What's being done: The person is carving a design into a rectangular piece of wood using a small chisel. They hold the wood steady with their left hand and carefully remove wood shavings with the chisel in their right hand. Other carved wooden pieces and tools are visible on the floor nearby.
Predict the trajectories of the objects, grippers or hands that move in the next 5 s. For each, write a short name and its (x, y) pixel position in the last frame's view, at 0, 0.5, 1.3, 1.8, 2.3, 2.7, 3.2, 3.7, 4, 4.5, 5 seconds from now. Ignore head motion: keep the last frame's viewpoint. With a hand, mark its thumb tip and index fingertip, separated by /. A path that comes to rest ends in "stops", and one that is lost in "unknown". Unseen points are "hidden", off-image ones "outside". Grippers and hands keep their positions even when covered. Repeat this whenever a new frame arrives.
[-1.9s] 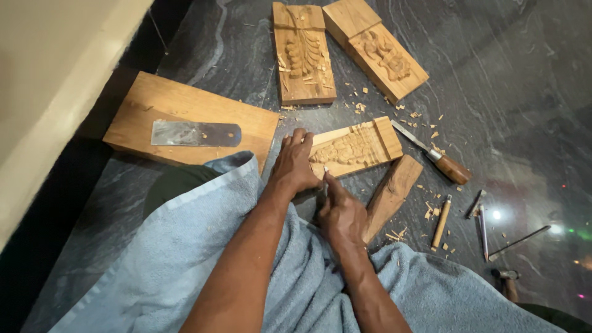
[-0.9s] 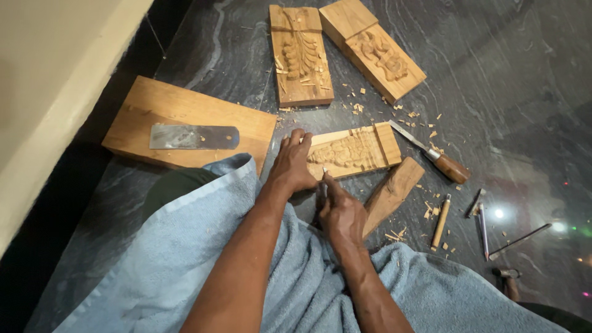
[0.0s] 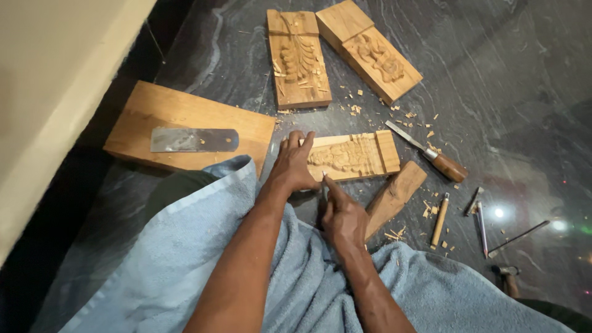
small carving chisel: (326, 187) (323, 184) (329, 185) (328, 180) (330, 187) (331, 187) (338, 186) (339, 182) (336, 187) stops
right hand: (333, 200)/(328, 178) (326, 198)/(324, 175) (334, 202)/(329, 178) (332, 193)/(329, 177) (335, 201)/(332, 176) (337, 200)/(332, 177) (344, 190)/(332, 175) (344, 191)/(338, 174) (342, 196)/(337, 181) (342, 193)/(337, 181) (338, 191)/(332, 177)

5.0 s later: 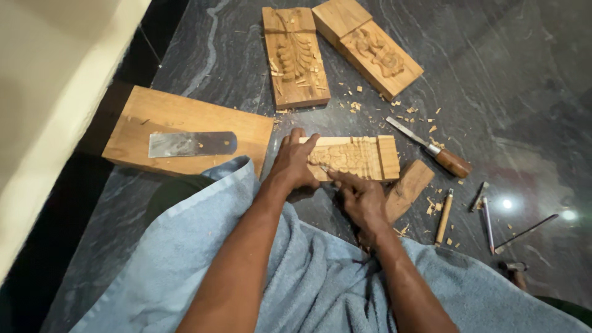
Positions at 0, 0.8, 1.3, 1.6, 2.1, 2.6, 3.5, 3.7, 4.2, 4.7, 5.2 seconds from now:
small carving chisel: (336, 182) (340, 181) (335, 179) (336, 179) (336, 179) (334, 182) (364, 186) (341, 192) (337, 189) stops
left hand: (317, 186)/(318, 135) (317, 185)/(317, 133) (324, 184)/(314, 133) (323, 185)/(314, 133) (323, 186)/(314, 133) (321, 184)/(313, 135) (320, 188)/(315, 135) (328, 188)/(319, 135) (334, 193)/(313, 136) stops
right hand: (339, 185)/(332, 171) (346, 186)/(344, 173) (341, 189)/(337, 168) (341, 189)/(337, 169) (342, 190)/(337, 167) (342, 186)/(333, 173) (366, 194)/(361, 176) (347, 208)/(342, 184) (339, 204)/(336, 184) (339, 188)/(334, 178) (338, 197)/(335, 183)

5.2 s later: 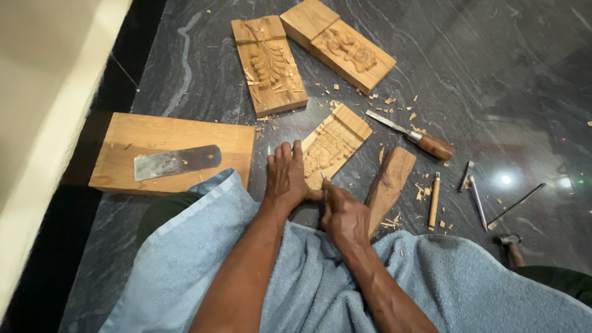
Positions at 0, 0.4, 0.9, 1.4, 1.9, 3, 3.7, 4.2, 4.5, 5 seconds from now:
small carving chisel: (326, 187) (324, 180) (325, 186) (325, 182) (343, 175) (331, 184) (334, 189) (333, 185) (345, 177) (336, 189)
right hand: (330, 196)/(325, 183) (325, 194)/(322, 183) (328, 193)/(326, 181) (329, 196)/(324, 179) (355, 193)/(345, 171) (335, 197)/(329, 183) (343, 199)/(340, 183) (339, 196)/(334, 181) (341, 196)/(345, 179) (344, 200)/(339, 185)

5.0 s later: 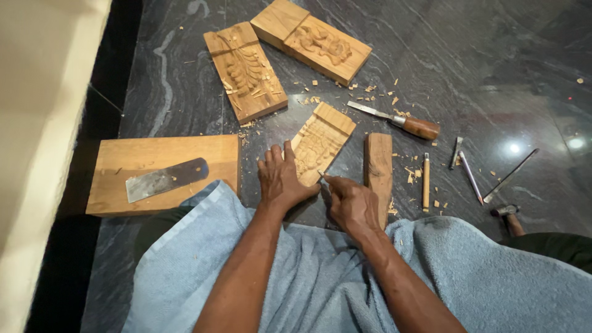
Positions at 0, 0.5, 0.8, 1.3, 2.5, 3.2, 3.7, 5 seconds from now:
left hand: (318, 189)/(285, 140) (316, 190)/(286, 140) (313, 193)/(287, 141) (310, 195)/(289, 140) (320, 199)/(286, 142) (324, 199)/(285, 145) (316, 200)/(292, 143) (316, 201)/(291, 142)

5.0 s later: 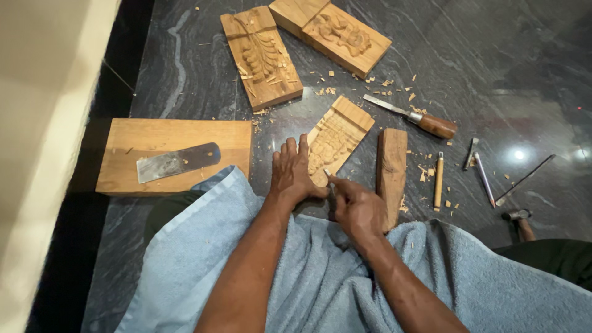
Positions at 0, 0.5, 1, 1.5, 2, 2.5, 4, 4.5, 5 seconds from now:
small carving chisel: (331, 184) (329, 184) (325, 177) (329, 185) (328, 181) (331, 185) (319, 180) stops
left hand: (324, 194)/(302, 134) (324, 193)/(302, 133) (325, 192)/(300, 134) (322, 192)/(302, 135) (320, 194)/(303, 135) (317, 192)/(296, 136) (318, 186)/(296, 145) stops
right hand: (340, 193)/(334, 180) (335, 191)/(329, 178) (332, 191)/(325, 184) (333, 194)/(330, 179) (334, 194)/(329, 179) (338, 192)/(334, 178) (325, 196)/(319, 180) stops

